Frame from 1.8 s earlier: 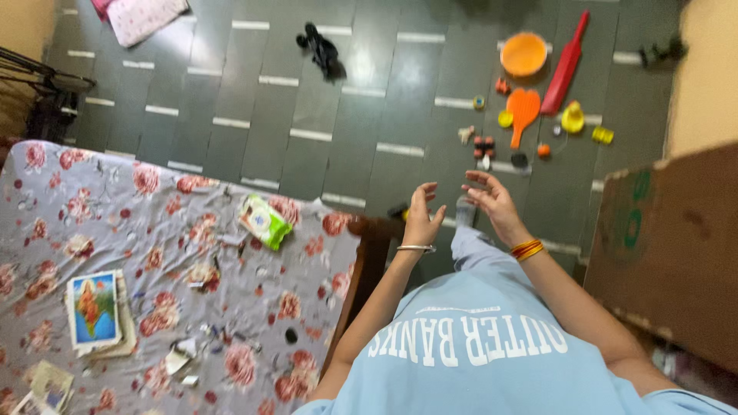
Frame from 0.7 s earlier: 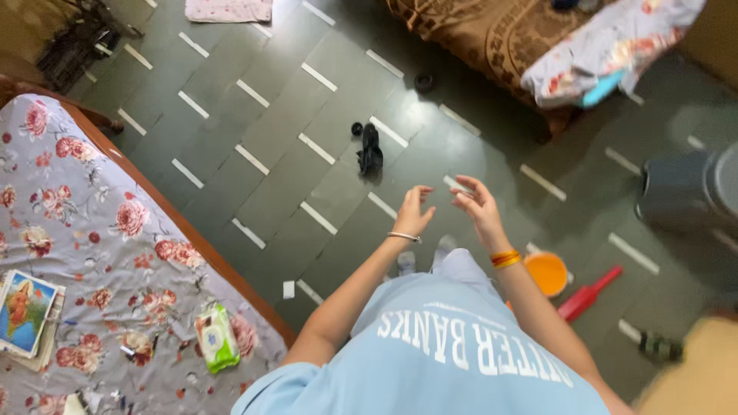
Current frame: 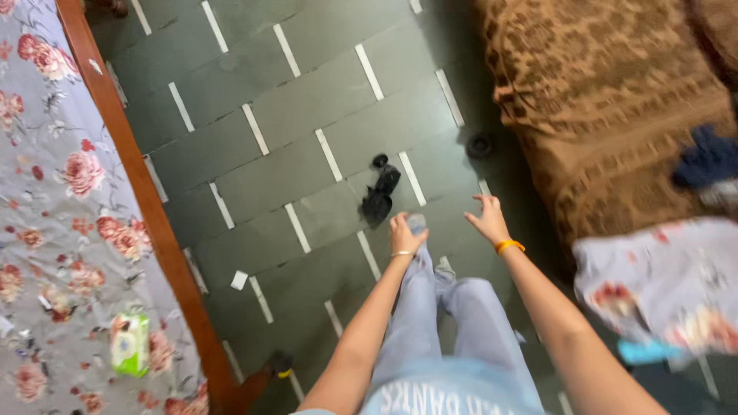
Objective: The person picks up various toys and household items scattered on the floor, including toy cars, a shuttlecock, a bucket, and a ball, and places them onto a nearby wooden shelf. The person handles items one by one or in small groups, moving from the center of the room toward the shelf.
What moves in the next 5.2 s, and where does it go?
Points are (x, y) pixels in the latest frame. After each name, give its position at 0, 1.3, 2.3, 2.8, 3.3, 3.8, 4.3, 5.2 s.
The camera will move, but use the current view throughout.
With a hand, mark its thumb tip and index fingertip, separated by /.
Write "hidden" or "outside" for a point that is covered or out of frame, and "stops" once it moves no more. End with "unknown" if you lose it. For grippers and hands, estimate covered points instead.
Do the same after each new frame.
large black toy truck: (379, 194) (363, 259) outside outside outside outside outside outside
black toy wheel: (479, 146) (387, 202) outside outside outside outside outside hidden
left hand: (427, 229)/(406, 211) (378, 256)/(347, 255) outside outside outside outside outside outside
right hand: (462, 214)/(473, 193) (405, 200)/(403, 203) outside outside outside outside outside outside

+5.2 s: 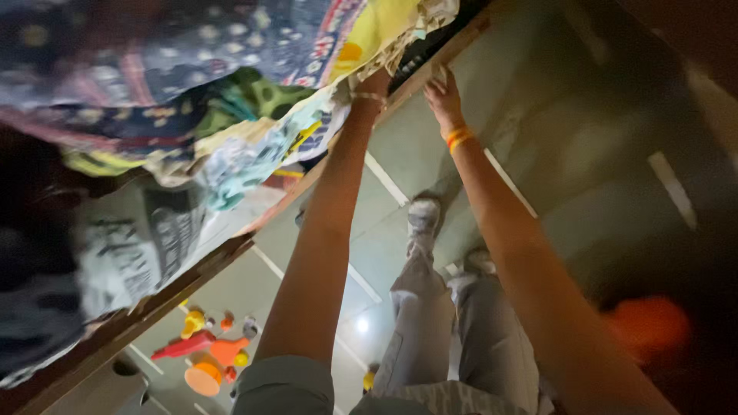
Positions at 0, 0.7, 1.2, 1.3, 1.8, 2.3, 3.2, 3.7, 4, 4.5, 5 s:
large black toy truck: (411, 58) (385, 82) stops
black toy car with orange wheels: (269, 363) (269, 363) (269, 363) (269, 363) (269, 363) (269, 363) (268, 364) (235, 412) outside outside outside
small black toy car: (249, 337) (249, 337) (249, 337) (249, 337) (249, 337) (249, 337) (249, 338) (212, 392) outside outside outside
left hand: (388, 75)/(387, 50) outside/(286, 401) outside outside outside outside (274, 365)/(265, 369) (233, 412)/outside outside outside outside
right hand: (426, 82)/(440, 58) (386, 403)/(381, 364) outside outside outside outside (251, 344)/(245, 351) (213, 406)/(200, 403) outside outside outside

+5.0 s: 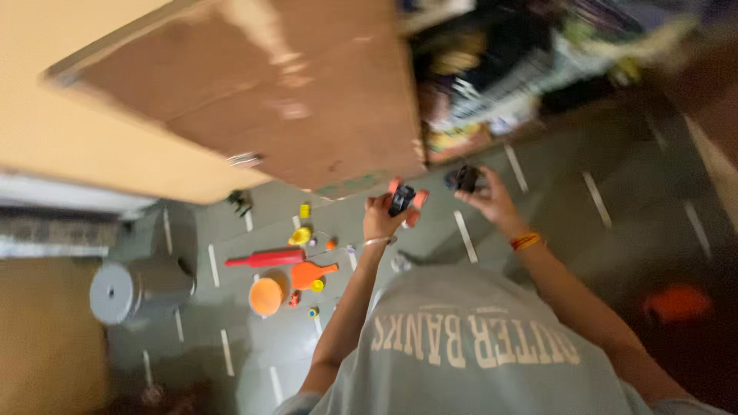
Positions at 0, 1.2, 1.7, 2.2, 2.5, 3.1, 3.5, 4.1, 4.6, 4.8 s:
black toy car with orange wheels: (402, 201) (632, 115) hidden hidden hidden hidden hidden hidden hidden hidden
small black toy car: (467, 179) (677, 139) hidden hidden hidden hidden hidden hidden hidden hidden
left hand: (412, 210)/(391, 194) (652, 114)/(626, 109) (579, 99)/(564, 98) (581, 155)/(560, 149) (569, 172)/(548, 166) (472, 314)/(455, 319) (414, 361)/(400, 367) (322, 389)/(311, 397) outside outside
right hand: (460, 192)/(475, 164) (690, 121)/(688, 125) (606, 89)/(604, 81) (644, 151)/(639, 144) (639, 155)/(622, 147) (489, 243)/(473, 237) (410, 303)/(395, 298) (296, 320)/(288, 320) (226, 400)/(222, 400) outside

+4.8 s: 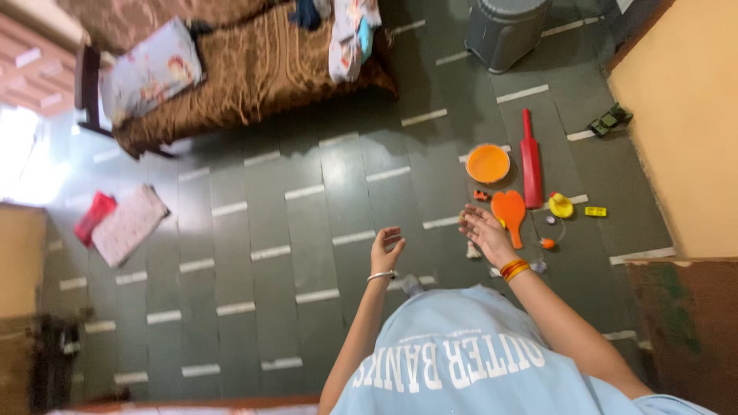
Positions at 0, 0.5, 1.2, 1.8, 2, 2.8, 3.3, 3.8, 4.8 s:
red plastic cricket bat: (530, 164) (530, 164) (530, 164) (530, 164) (530, 164) (530, 164) (524, 155) (530, 135) (527, 76)
round orange toy drum: (488, 164) (488, 164) (488, 164) (488, 164) (488, 164) (488, 164) (486, 162) (493, 137) (486, 53)
left hand: (402, 240)/(396, 230) (407, 133)/(406, 122) (422, 30)/(427, 24) (502, 30)/(512, 28) (522, 23)/(534, 22) (531, 102)/(548, 105) (523, 130)/(532, 131) (524, 98)/(529, 97) (530, 7)/(543, 11)
right hand: (470, 216)/(468, 208) (464, 127)/(463, 123) (486, 66)/(492, 66) (519, 74)/(524, 83) (545, 55)/(549, 65) (502, 104)/(502, 121) (472, 158)/(467, 164) (478, 135)/(474, 142) (465, 28)/(462, 42)

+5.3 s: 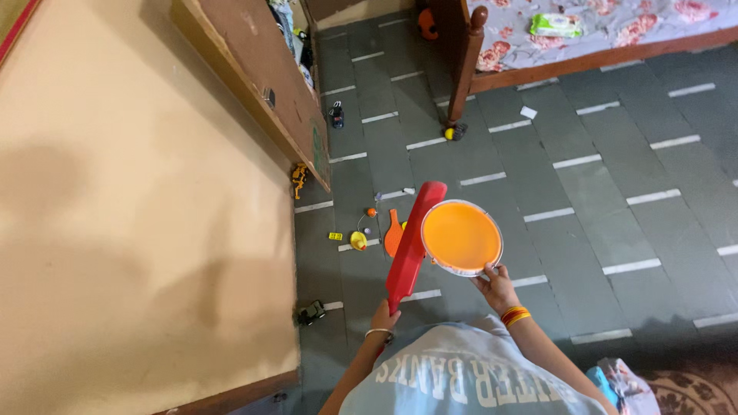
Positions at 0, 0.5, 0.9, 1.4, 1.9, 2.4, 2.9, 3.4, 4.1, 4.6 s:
red plastic cricket bat: (411, 254) (453, 222) (488, 179) (462, 142) (448, 72) (420, 34) (364, 17) outside outside outside
round orange toy drum: (461, 237) (506, 207) (544, 177) (516, 134) (493, 59) (457, 9) outside outside outside outside
left hand: (404, 308)/(393, 299) (447, 273)/(435, 266) (491, 222)/(477, 219) (472, 176)/(460, 178) (459, 101)/(454, 110) (437, 58)/(429, 63) (380, 35)/(376, 44) (365, 4)/(362, 12) outside outside
right hand: (487, 261)/(486, 260) (538, 230)/(534, 230) (577, 196)/(572, 196) (547, 140)/(543, 143) (521, 63)/(516, 66) (482, 5)/(476, 10) outside outside outside outside

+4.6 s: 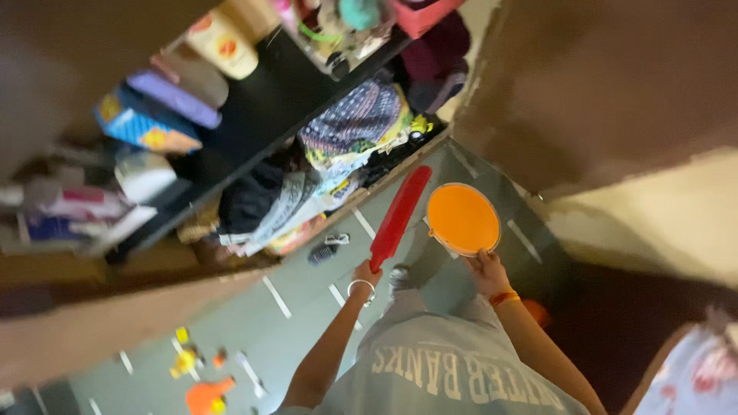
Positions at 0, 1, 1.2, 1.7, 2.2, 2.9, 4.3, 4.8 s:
red plastic cricket bat: (395, 222) (377, 177) (383, 161) (415, 120) stops
round orange toy drum: (464, 219) (428, 147) (430, 149) (431, 152) (411, 148) (357, 148) stops
white toy glasses: (337, 239) (337, 239) (337, 239) (337, 239) (337, 239) (337, 239) (340, 236) (353, 223)
left hand: (383, 265)/(375, 263) (381, 207)/(370, 207) (381, 181)/(370, 178) (374, 150)/(369, 141) (379, 176)/(375, 167) (377, 180)/(370, 169) (344, 267)/(333, 267) (367, 231)/(357, 225)
right hand: (480, 246)/(477, 241) (437, 165)/(435, 159) (438, 167)/(437, 163) (447, 171)/(444, 168) (429, 161)/(428, 159) (383, 163)/(381, 155) (348, 245)/(345, 243) (363, 228)/(364, 226)

